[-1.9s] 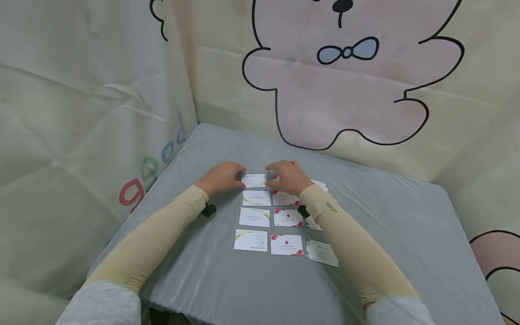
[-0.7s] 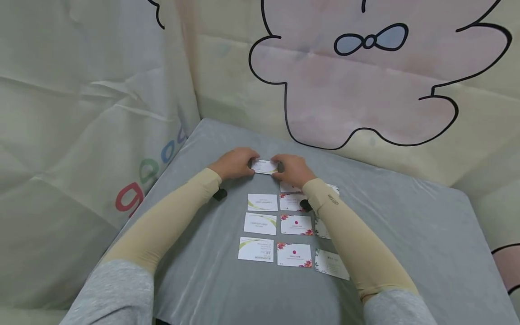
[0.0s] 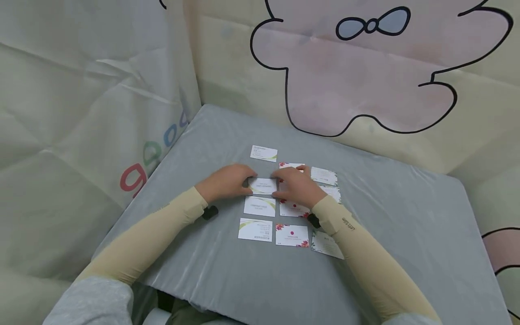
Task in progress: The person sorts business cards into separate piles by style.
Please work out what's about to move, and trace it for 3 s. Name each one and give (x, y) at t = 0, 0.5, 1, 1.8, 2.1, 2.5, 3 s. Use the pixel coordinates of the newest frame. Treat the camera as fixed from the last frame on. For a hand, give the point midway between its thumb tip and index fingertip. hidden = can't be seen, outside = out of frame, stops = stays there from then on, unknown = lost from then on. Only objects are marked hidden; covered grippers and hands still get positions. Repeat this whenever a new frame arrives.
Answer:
white business card with yellow curves: (263, 186) (263, 186) (263, 181) (265, 157) stops
left hand: (256, 184) (258, 187) (256, 180) (260, 153) stops
right hand: (275, 186) (276, 188) (275, 185) (276, 157) stops

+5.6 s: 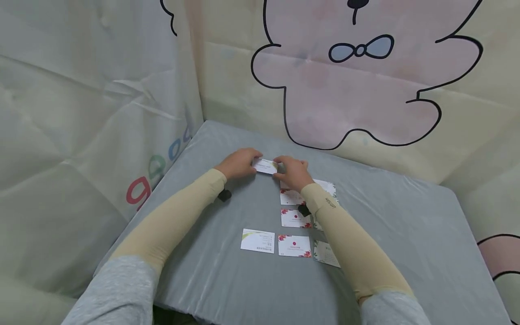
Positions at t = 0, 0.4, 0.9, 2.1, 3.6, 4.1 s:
white business card with yellow curves: (258, 240) (258, 240) (258, 240) (258, 240) (260, 236) (262, 200)
left hand: (261, 163) (261, 163) (261, 162) (251, 184) (254, 239) (256, 200)
right hand: (277, 168) (276, 168) (275, 167) (278, 188) (273, 244) (274, 204)

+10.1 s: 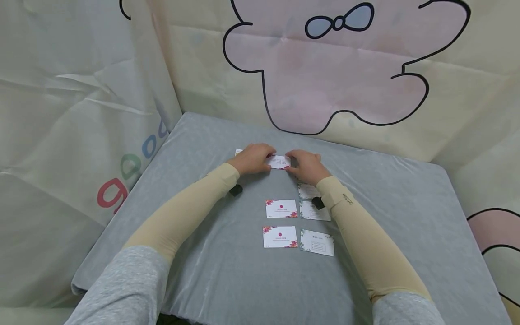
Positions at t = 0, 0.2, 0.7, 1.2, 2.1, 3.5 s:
business card with red flowers: (281, 209) (281, 209) (281, 209) (282, 208) (279, 190) (279, 162)
left hand: (276, 159) (276, 160) (276, 192) (277, 211) (274, 188) (275, 160)
right hand: (290, 162) (289, 162) (291, 192) (293, 209) (290, 192) (288, 163)

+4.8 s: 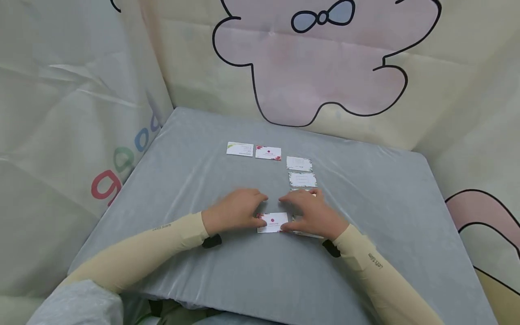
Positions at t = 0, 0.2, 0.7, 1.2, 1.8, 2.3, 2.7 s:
business card with red flowers: (273, 222) (274, 223) (273, 222) (271, 191) (270, 155) (270, 155) hidden
left hand: (268, 215) (267, 228) (266, 223) (265, 190) (266, 153) (266, 152) unknown
right hand: (285, 216) (283, 223) (283, 223) (281, 193) (279, 156) (279, 155) unknown

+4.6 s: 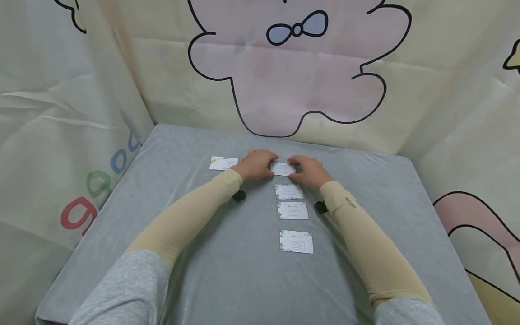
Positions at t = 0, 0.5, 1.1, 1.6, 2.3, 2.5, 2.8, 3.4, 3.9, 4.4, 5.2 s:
business card with green leaves: (289, 191) (289, 191) (290, 192) (289, 190) (284, 169) stops
left hand: (280, 166) (283, 175) (286, 194) (286, 188) (281, 166) (282, 166) (280, 166) (280, 166) (286, 190) (291, 207) (287, 201)
right hand: (292, 169) (297, 177) (300, 192) (299, 189) (294, 169) (294, 169) (293, 169) (292, 168) (301, 187) (307, 209) (303, 206)

